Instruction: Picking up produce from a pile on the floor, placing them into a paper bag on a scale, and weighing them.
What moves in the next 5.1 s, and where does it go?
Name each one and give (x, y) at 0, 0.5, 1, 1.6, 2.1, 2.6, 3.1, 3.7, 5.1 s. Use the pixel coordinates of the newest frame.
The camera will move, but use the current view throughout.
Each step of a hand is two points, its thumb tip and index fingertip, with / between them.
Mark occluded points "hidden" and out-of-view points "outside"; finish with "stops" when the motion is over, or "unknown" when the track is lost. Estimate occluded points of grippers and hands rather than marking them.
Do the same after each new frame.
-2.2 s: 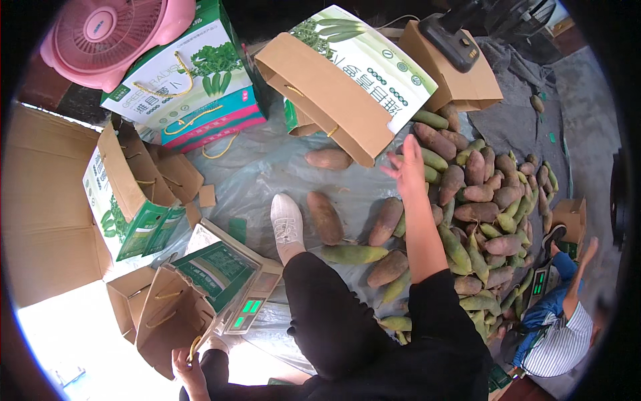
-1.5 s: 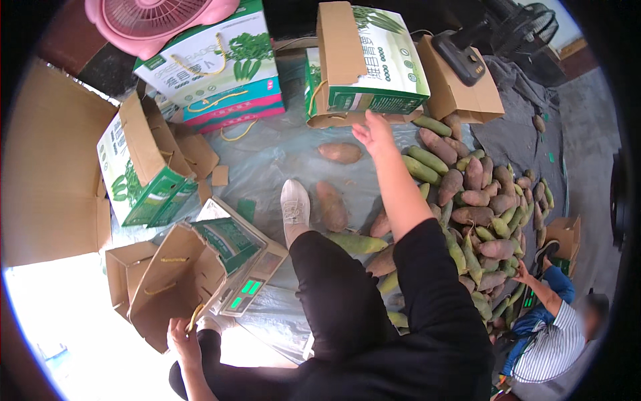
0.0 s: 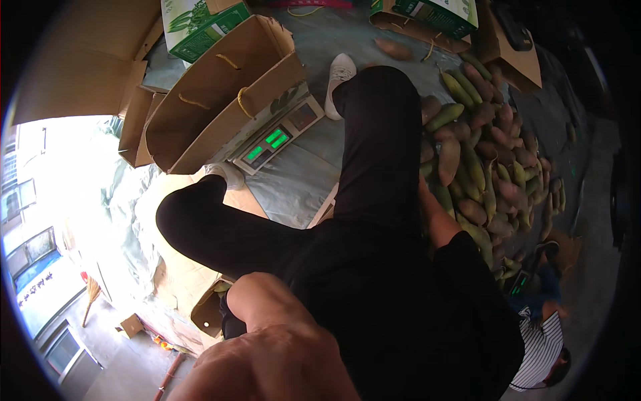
brown radish: (427, 150) (427, 150) (427, 150) (427, 150) (422, 152) (424, 140) (358, 3) hidden hidden
left hand: outside outside (179, 187)/(188, 163) (189, 149)/(171, 132) (195, 152)/(176, 132) (203, 145)/(202, 143) (209, 149)/(206, 146) (204, 143)/(198, 142) (197, 146)/(189, 143)
right hand: (406, 173)/(403, 176) (396, 172)/(396, 177) (411, 180)/(412, 181) (408, 161)/(407, 156) (399, 163)/(396, 160) (425, 139)/(429, 126) (388, 4)/outside (231, 78)/(228, 68) (436, 160)/(455, 158)

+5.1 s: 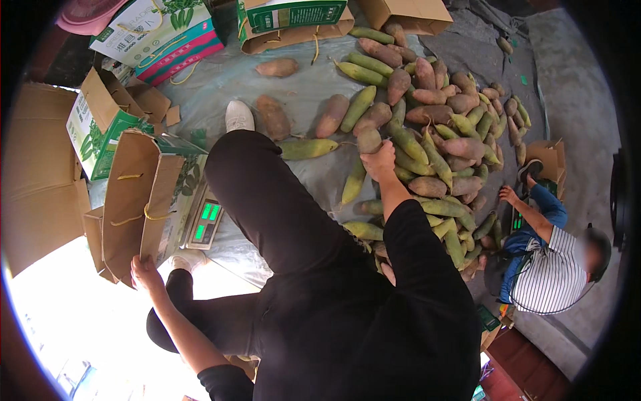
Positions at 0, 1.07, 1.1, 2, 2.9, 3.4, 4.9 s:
open cardboard bag with yellow rope handles: (148, 206) (140, 217) (139, 221) (142, 209) (145, 205) (139, 215) (142, 211)
reddish radish with greenish end: (370, 141) (103, 182) (104, 196) hidden hidden (153, 205) hidden
left hand: (148, 258)/(141, 258) (150, 258)/(149, 258) (150, 257)/(149, 257) (148, 256)/(144, 255) (151, 254)/(145, 250) (152, 260)/(147, 257) (137, 275)/(129, 271)
right hand: (363, 158)/(383, 144) (131, 182)/(105, 146) (130, 193)/(103, 163) (182, 104)/(178, 89) (354, 188)/(349, 184) (352, 191)/(344, 179) (132, 179)/(127, 164)

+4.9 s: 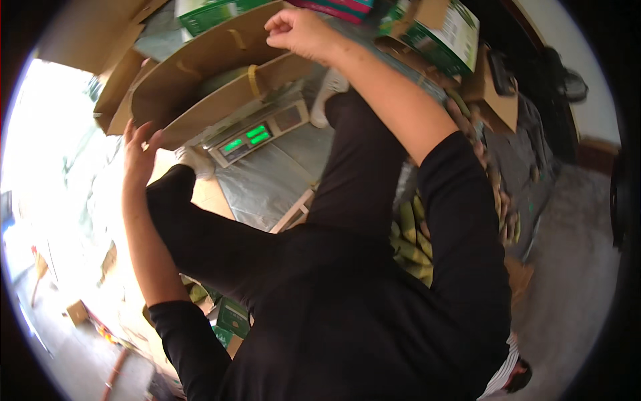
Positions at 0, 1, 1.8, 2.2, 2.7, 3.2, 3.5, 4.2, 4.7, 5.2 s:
green radish with long root: hidden hidden (398, 223) (406, 159) (358, 0) (229, 75) stops
left hand: (155, 137)/(145, 127) (123, 135)/(121, 129) (141, 129)/(136, 120) (147, 130)/(137, 119) (149, 132)/(137, 120) (149, 132)/(139, 122) (151, 125)/(141, 115) (131, 133)/(125, 123) (135, 135)/(128, 124) (143, 137)/(133, 125)
right hand: (267, 42)/(268, 28) (378, 223)/(375, 217) (395, 215)/(394, 207) (411, 163)/(421, 152) (413, 11)/outside (364, 56)/(365, 47) (393, 168)/(392, 167) (364, 219)/(364, 221) (377, 169)/(387, 161) (371, 166)/(379, 155)

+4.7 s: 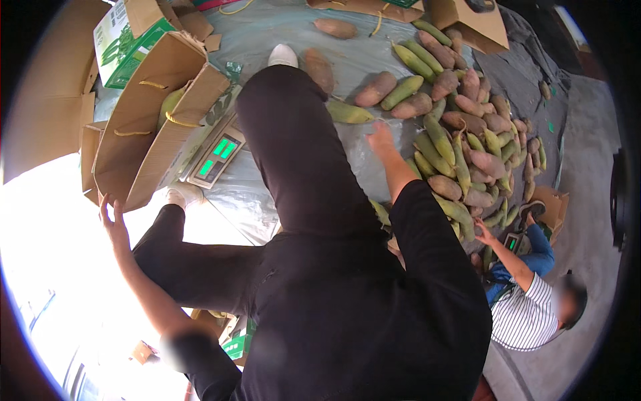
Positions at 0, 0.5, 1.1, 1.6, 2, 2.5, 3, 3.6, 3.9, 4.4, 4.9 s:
long green radish: (348, 112) hidden hidden (205, 24) (159, 140) stops
reddish radish: (376, 89) (376, 89) (376, 89) (376, 89) (376, 89) (376, 89) (376, 89) (376, 89) (376, 89) (361, 54) (192, 23)
right hand: (364, 135)/(373, 123) (358, 133)/(364, 118) (366, 131)/(368, 124) (242, 47)/(225, 17) (153, 96)/(135, 77) (364, 90)/(358, 83) (362, 152)/(364, 148) (362, 101)/(364, 103) (376, 94)/(376, 95) (367, 62)/(363, 69) (196, 5)/(215, 12)

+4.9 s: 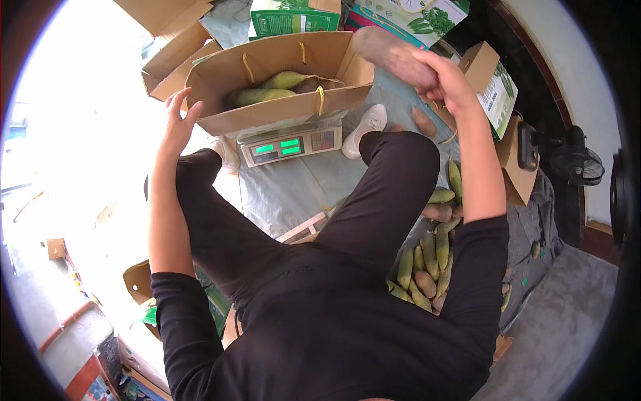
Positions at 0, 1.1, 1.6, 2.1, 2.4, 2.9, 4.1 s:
reddish radish: (395, 57) (326, 84) (326, 84) (326, 84) (326, 84) (326, 84) hidden
large reddish-brown radish: (406, 136) (406, 136) (406, 136) (406, 136) (406, 136) (396, 133) (265, 92)
left hand: (198, 104)/(190, 88) (192, 101)/(184, 88) (192, 97)/(185, 87) (177, 94)/(169, 86) (179, 103)/(173, 91) (192, 97)/(183, 84) (188, 98)/(174, 85)
right hand: (416, 55)/(413, 67) (387, 212)/(381, 208) (372, 218)/(366, 217) (361, 219)/(361, 219) (382, 181)/(391, 182) (386, 149)/(402, 144) (304, 89)/(300, 67)

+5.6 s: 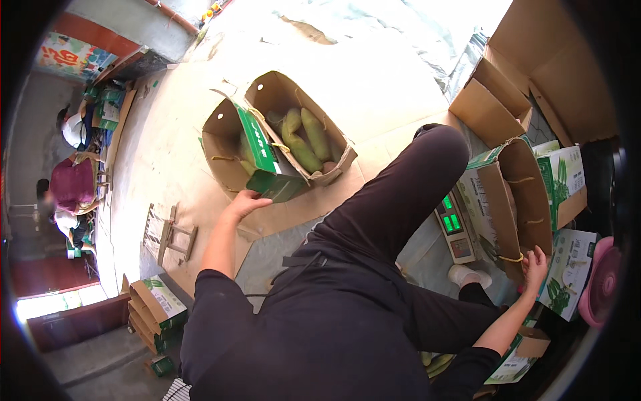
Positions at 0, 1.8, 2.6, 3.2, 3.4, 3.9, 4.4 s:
open cardboard bag with yellow rope handles: (506, 206) (517, 210) (508, 208) (513, 208) (512, 201) (467, 121) (337, 110)
open carton with green flap: (245, 152) (259, 195) (273, 213) stops
left hand: (266, 196)/(266, 189) (285, 179)/(282, 180) (461, 109)/(449, 107) (485, 145)/(477, 142) (478, 138)/(472, 134) (406, 81)/(398, 79) (281, 84)/(275, 80)
right hand: (533, 251)/(536, 246) (533, 264)/(537, 259) (528, 269)/(525, 275) (525, 272)/(522, 277) (531, 268)/(529, 269) (526, 182)/(526, 186) (391, 128)/(407, 127)

